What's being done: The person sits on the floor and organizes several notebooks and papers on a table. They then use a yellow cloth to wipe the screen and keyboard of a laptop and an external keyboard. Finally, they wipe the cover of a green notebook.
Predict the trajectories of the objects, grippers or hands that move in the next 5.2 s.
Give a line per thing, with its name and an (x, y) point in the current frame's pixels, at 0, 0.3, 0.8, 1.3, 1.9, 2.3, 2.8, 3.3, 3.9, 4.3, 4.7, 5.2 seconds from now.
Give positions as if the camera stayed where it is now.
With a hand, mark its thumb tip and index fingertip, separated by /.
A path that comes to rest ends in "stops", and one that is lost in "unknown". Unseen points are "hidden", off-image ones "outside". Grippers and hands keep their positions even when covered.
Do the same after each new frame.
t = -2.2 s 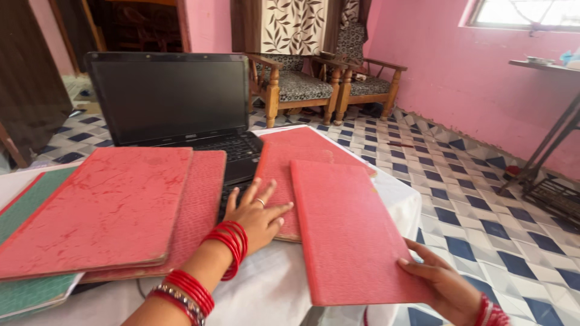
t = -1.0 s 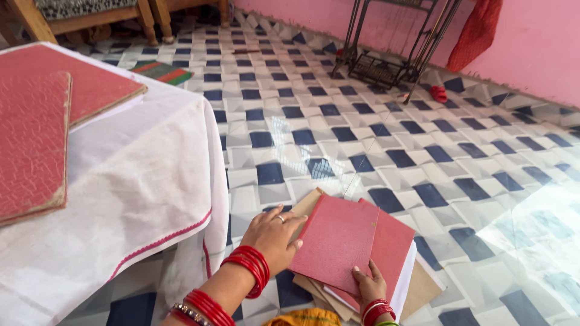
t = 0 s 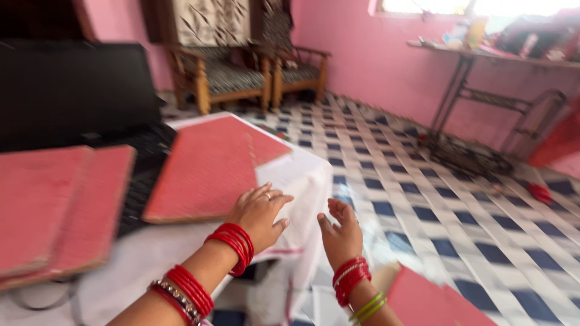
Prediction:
red crocodile-pattern notebook: (204, 178) (204, 178) (220, 180) (246, 194) (249, 204) (339, 212) outside outside outside stops
left hand: (287, 220)/(289, 196) (205, 209)/(206, 183) (177, 207)/(167, 184) (183, 213)/(167, 184) (188, 217)/(186, 196) (291, 229)/(288, 208) outside/(425, 297) outside (372, 279)/(373, 252) (262, 211)/(262, 187) (209, 188)/(207, 168) (211, 176)/(217, 167)
right hand: (320, 215)/(330, 204) (254, 207)/(262, 190) (254, 193)/(273, 183) (291, 209)/(292, 213) (292, 227)/(289, 209) (372, 249)/(370, 230) outside outside (411, 316)/(426, 310) (305, 215)/(314, 200) (242, 188)/(246, 173) (249, 166)/(256, 162)

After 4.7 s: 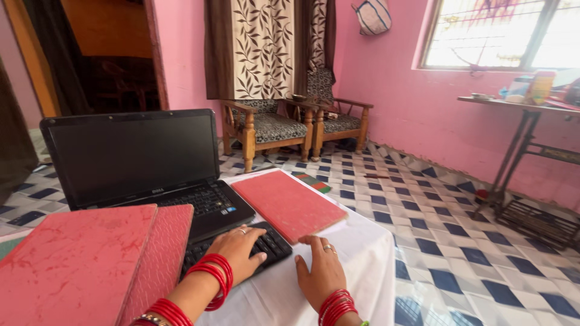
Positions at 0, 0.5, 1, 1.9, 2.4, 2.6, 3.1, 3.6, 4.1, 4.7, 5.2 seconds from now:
red notebook with white pages sticking out: (288, 204) (288, 204) (278, 205) (329, 225) (349, 243) (352, 243) (395, 260) outside outside outside outside
left hand: (263, 255)/(261, 231) (263, 240)/(268, 228) (266, 234)/(266, 226) (264, 236)/(271, 232) (282, 242)/(272, 234) (284, 241)/(279, 234) (311, 259)/(302, 245) outside/(454, 322) outside outside/(427, 317) (312, 256)/(305, 236)
right hand: (299, 258)/(303, 240) (301, 228)/(307, 224) (314, 211)/(338, 206) (385, 242)/(391, 246) (408, 266)/(408, 268) (410, 265)/(406, 264) (438, 291)/(435, 286) outside outside outside (359, 264)/(367, 246)

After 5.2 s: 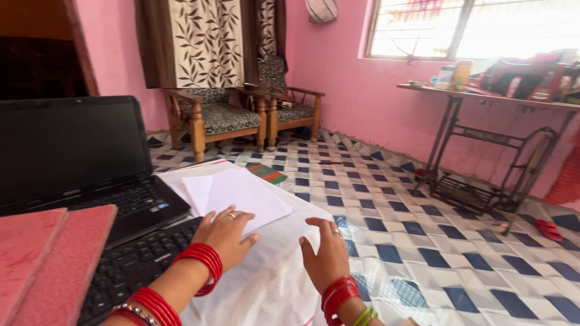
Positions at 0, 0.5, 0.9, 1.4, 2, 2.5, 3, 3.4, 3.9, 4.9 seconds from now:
stack of white paper sheets: (237, 197) (237, 197) (238, 194) (242, 194) (282, 213) (288, 229) (310, 246) (336, 265) (381, 288) outside
left hand: (256, 236)/(251, 217) (211, 210)/(209, 206) (208, 208)/(208, 207) (209, 207)/(209, 206) (209, 214)/(211, 216) (243, 226)/(235, 224) (269, 258)/(260, 240) (293, 280)/(284, 252) (330, 282)/(301, 248) outside
right hand: (302, 240)/(310, 222) (246, 214)/(254, 208) (258, 193)/(280, 189) (267, 191)/(274, 189) (314, 222)/(323, 222) (325, 236)/(332, 232) (346, 263)/(348, 251) (364, 302)/(360, 290) outside/(419, 311) outside

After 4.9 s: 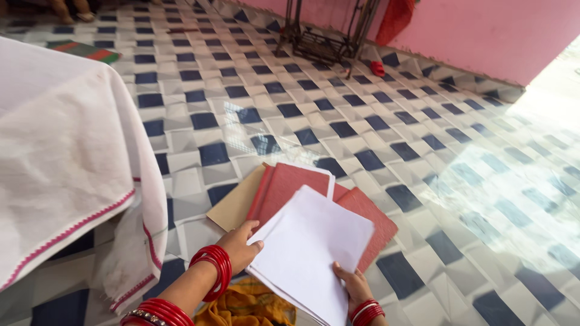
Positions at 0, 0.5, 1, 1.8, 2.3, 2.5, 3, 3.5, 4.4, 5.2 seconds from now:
stack of white paper sheets: (311, 254) (397, 320) outside (382, 317) (366, 294) hidden hidden hidden hidden hidden
pink-red marbled notebook: outside outside outside outside outside outside outside outside outside (150, 108)
left hand: (261, 243)/(256, 222) (308, 263)/(307, 239) (306, 267)/(303, 247) (287, 256)/(283, 233) (167, 218)/(166, 191) (23, 202)/(26, 168) outside unknown
right hand: (335, 264)/(336, 267) outside outside outside (255, 233)/(285, 221) (163, 203)/(194, 181) outside outside outside (158, 105)/(158, 101)

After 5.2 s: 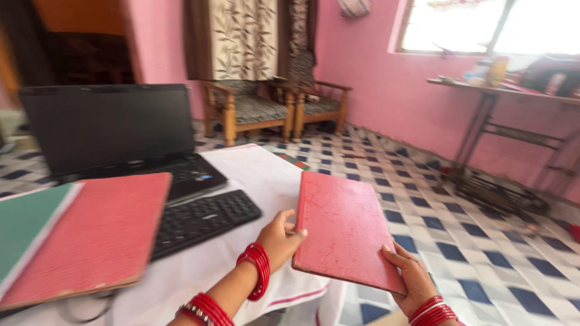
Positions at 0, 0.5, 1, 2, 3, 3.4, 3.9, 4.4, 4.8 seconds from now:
pink-red marbled notebook: (344, 229) (435, 316) outside hidden hidden hidden hidden hidden hidden
red crocodile-pattern notebook: (98, 234) (98, 234) (98, 234) (98, 234) (75, 231) (91, 231) (159, 233) (143, 231) (204, 221)
left hand: (304, 232)/(292, 212) (384, 303)/(378, 284) outside/(392, 311) (203, 229)/(208, 213) (29, 253)/(36, 231) (15, 259)/(27, 237) (26, 254)/(29, 245) (102, 242)/(83, 239) (166, 225)/(170, 214)
right hand: (386, 246)/(378, 239) outside outside (238, 233)/(248, 214) (106, 234)/(149, 211) (127, 231)/(142, 218) (208, 232)/(231, 218) (192, 227)/(204, 229) (257, 224)/(252, 218)

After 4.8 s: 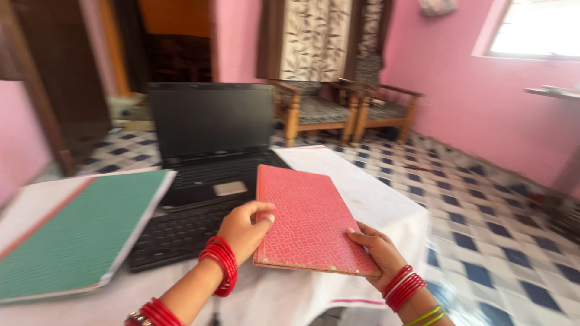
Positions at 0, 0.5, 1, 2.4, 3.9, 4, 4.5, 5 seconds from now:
red crocodile-pattern notebook: (306, 219) (494, 273) outside hidden hidden hidden hidden hidden
green notebook with red spine: (83, 231) (83, 231) (83, 231) (83, 231) (94, 221) (94, 216) (183, 176) (255, 214)
left hand: (272, 217)/(273, 207) (439, 279)/(436, 261) outside/(496, 310) (224, 221)/(225, 205) (41, 206)/(16, 213) (38, 203)/(18, 208) (120, 152)/(106, 146) (207, 193)/(203, 181)
right hand: (351, 229)/(342, 222) (542, 310)/(540, 295) outside (266, 236)/(275, 219) (118, 270)/(85, 241) (127, 269)/(94, 238) (235, 207)/(239, 184) (286, 227)/(289, 229)

